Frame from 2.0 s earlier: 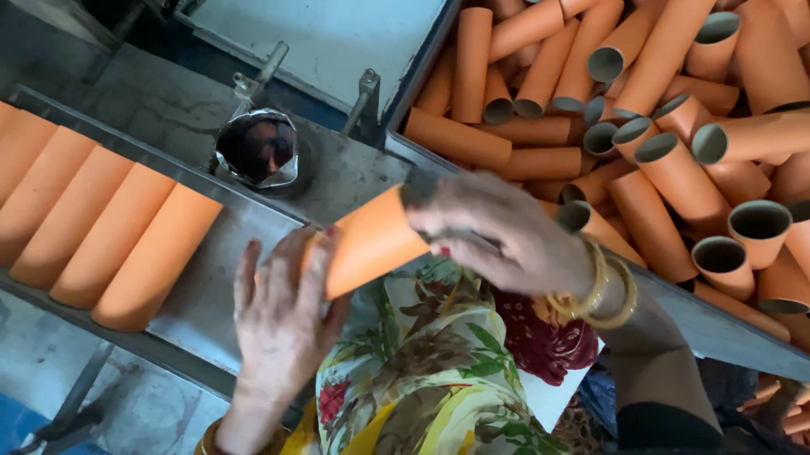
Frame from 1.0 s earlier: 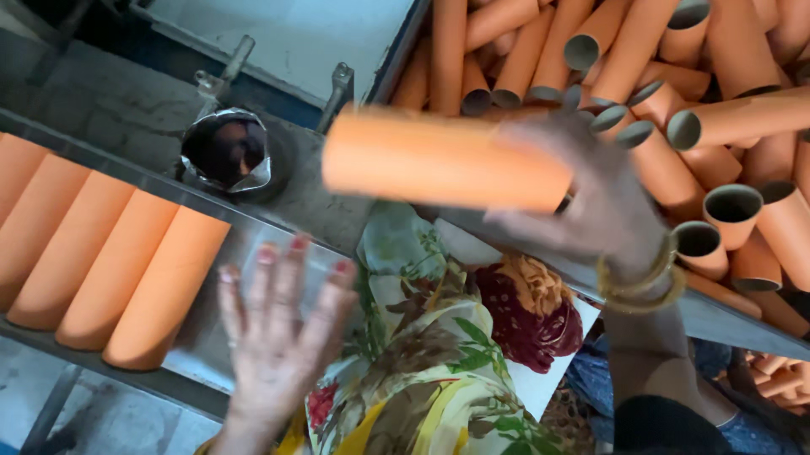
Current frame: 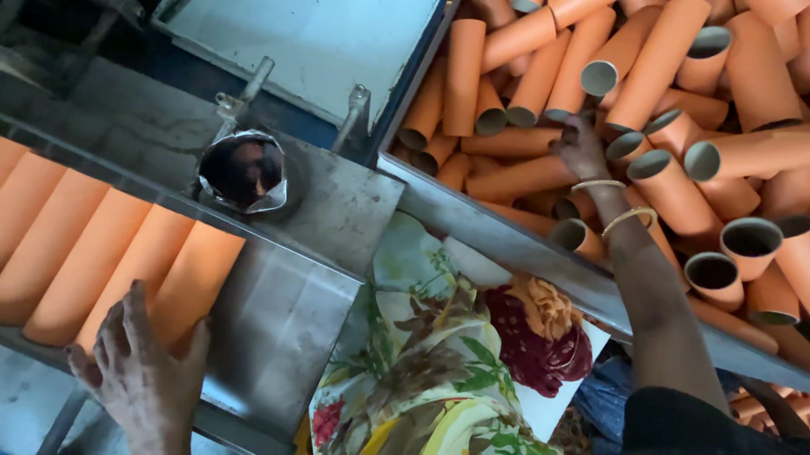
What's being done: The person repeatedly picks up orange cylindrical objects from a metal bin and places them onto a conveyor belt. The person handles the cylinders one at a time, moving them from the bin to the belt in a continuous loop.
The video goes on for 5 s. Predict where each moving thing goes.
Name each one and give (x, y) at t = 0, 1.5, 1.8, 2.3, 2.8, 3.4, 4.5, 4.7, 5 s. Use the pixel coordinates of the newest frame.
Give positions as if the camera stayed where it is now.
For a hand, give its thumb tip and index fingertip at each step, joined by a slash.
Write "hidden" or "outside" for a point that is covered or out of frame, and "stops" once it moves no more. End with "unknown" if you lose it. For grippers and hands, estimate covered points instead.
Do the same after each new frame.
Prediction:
orange cardboard tube: (196, 281) outside stops
orange cardboard tube: (519, 178) (29, 249) stops
orange cardboard tube: (510, 143) (348, 330) (234, 291) (209, 277) (83, 266) stops
orange cardboard tube: (658, 63) (658, 63) (658, 63) (651, 65) (547, 169) (272, 273) (128, 279) stops
orange cardboard tube: hidden hidden hidden (625, 214) (576, 230) (425, 308) (218, 292) (201, 284) (193, 291)
left hand: (199, 328)/(136, 298) (339, 360)/(309, 289) (241, 342)/(195, 280) (214, 329)/(163, 290) (316, 325)/(277, 265) (273, 338)/(230, 275) (232, 339)/(179, 278) (224, 325)/(170, 272) (220, 318)/(166, 270)
right hand: (548, 138)/(557, 115) (381, 314)/(358, 318) (555, 155)/(561, 128) (585, 143)/(583, 123) (571, 189)/(567, 146) (453, 253)/(447, 226) (527, 133)/(503, 96) (400, 261)/(358, 227) (353, 252)/(316, 208)

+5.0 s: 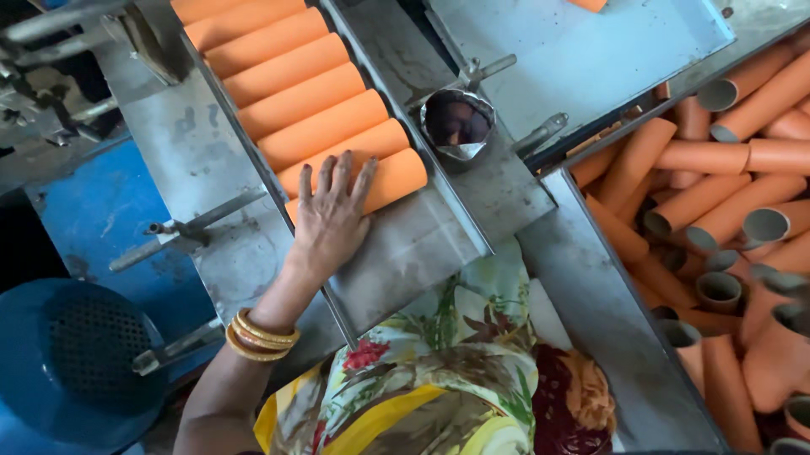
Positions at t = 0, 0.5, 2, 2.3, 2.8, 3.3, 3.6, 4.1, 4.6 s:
orange cardboard tube: (373, 183) (375, 169) (374, 150) stops
orange cardboard tube: hidden (579, 269) (408, 184) (415, 196) (422, 174) (399, 155) stops
orange cardboard tube: hidden (605, 201) (423, 229) (433, 228) (424, 217) (408, 199) (420, 191) (426, 177) (426, 177)
orange cardboard tube: (635, 164) (635, 164) (635, 164) (635, 164) (649, 160) (629, 162) (713, 153) (458, 208) (409, 201)
left hand: (369, 216)/(369, 156) (371, 182)/(351, 132) (411, 273)/(401, 189) (416, 271)/(408, 200) (405, 255)/(394, 187) (387, 233)/(378, 181) (413, 233)/(405, 176) (444, 248)/(450, 173) (394, 238)/(392, 185)
right hand: (569, 223)/(563, 173) (664, 206)/(617, 187) (458, 198)/(437, 192) (467, 194)/(461, 179) (669, 147)/(689, 114) (633, 172)/(638, 154) (720, 180)/(733, 179) (613, 199)/(604, 179) (642, 226)/(643, 217)

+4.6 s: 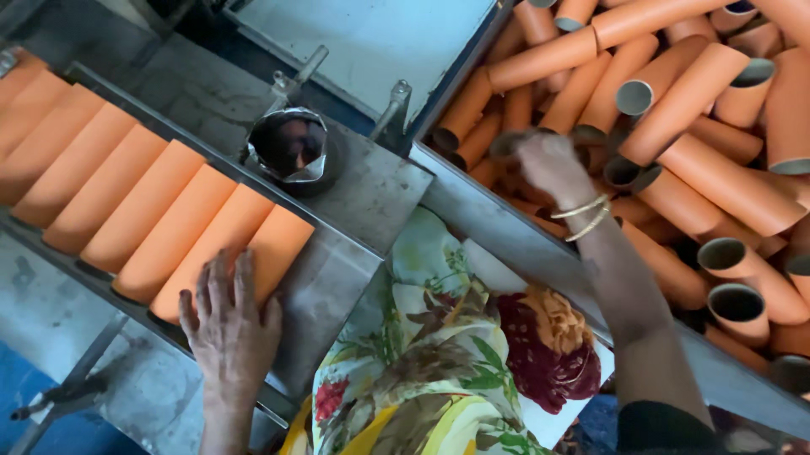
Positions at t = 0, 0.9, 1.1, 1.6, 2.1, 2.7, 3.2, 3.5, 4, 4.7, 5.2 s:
orange cardboard tube: (272, 257) (229, 253) (229, 253) (229, 253) (229, 253) (229, 253) (229, 253) hidden hidden hidden hidden
orange cardboard tube: (557, 164) (273, 294) (276, 285) (240, 304) (243, 261) (243, 261) (243, 261) hidden hidden hidden hidden
orange cardboard tube: hidden hidden (648, 169) (571, 120) (326, 320) (283, 277) (335, 267) hidden hidden hidden hidden
orange cardboard tube: (664, 76) (662, 94) (662, 98) (659, 64) (381, 230) (358, 317) (349, 303) hidden hidden hidden hidden
orange cardboard tube: hidden hidden hidden hidden hidden hidden hidden hidden hidden (700, 140) (526, 127)
orange cardboard tube: hidden hidden hidden hidden hidden hidden outside outside outside outside (653, 195)
left hand: (277, 298)/(243, 251) (293, 317)/(259, 264) (288, 309)/(257, 259) (342, 305)/(307, 249) (324, 346)/(299, 288) (272, 321)/(244, 282) (440, 296)/(452, 247) (614, 308)/(658, 278) (732, 258)/(798, 214) (680, 170)/(682, 147) (507, 125)/(495, 107)
right hand: (522, 160)/(519, 151) (622, 101)/(676, 47) (659, 103)/(692, 77) (660, 122)/(641, 106) (446, 227)/(431, 211) (425, 296)/(414, 282) (750, 270)/(776, 240) outside outside outside (636, 194)/(631, 159)

